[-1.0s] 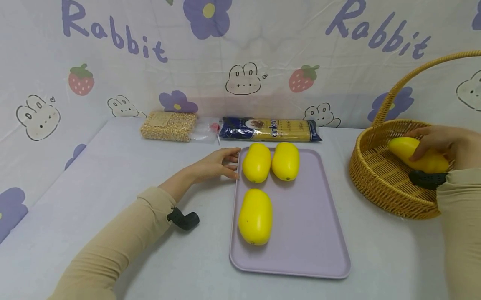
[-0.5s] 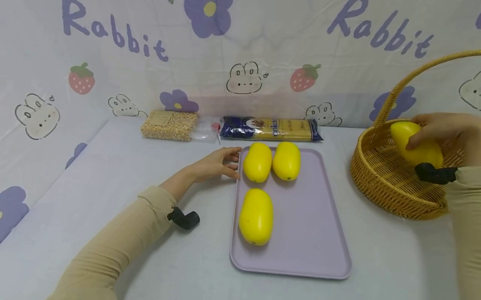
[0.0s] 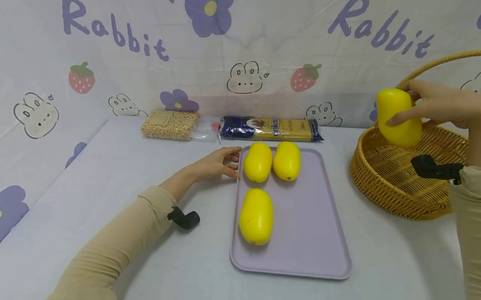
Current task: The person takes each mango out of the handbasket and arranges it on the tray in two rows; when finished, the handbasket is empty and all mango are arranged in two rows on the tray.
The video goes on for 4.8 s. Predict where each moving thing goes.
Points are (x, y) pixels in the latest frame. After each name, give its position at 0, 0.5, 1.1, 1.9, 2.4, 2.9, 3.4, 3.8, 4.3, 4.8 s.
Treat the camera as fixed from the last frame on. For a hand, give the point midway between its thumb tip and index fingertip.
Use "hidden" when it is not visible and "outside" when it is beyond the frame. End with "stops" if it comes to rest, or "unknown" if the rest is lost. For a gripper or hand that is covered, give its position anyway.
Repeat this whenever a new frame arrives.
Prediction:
yellow mango: (399, 118) (366, 114) (333, 126) (305, 165) (297, 189) (293, 205) (296, 213) (297, 218) (298, 220) hidden
right hand: (382, 112) (353, 106) (323, 118) (296, 149) (289, 168) (285, 179) (285, 188) (285, 196) (285, 196) unknown

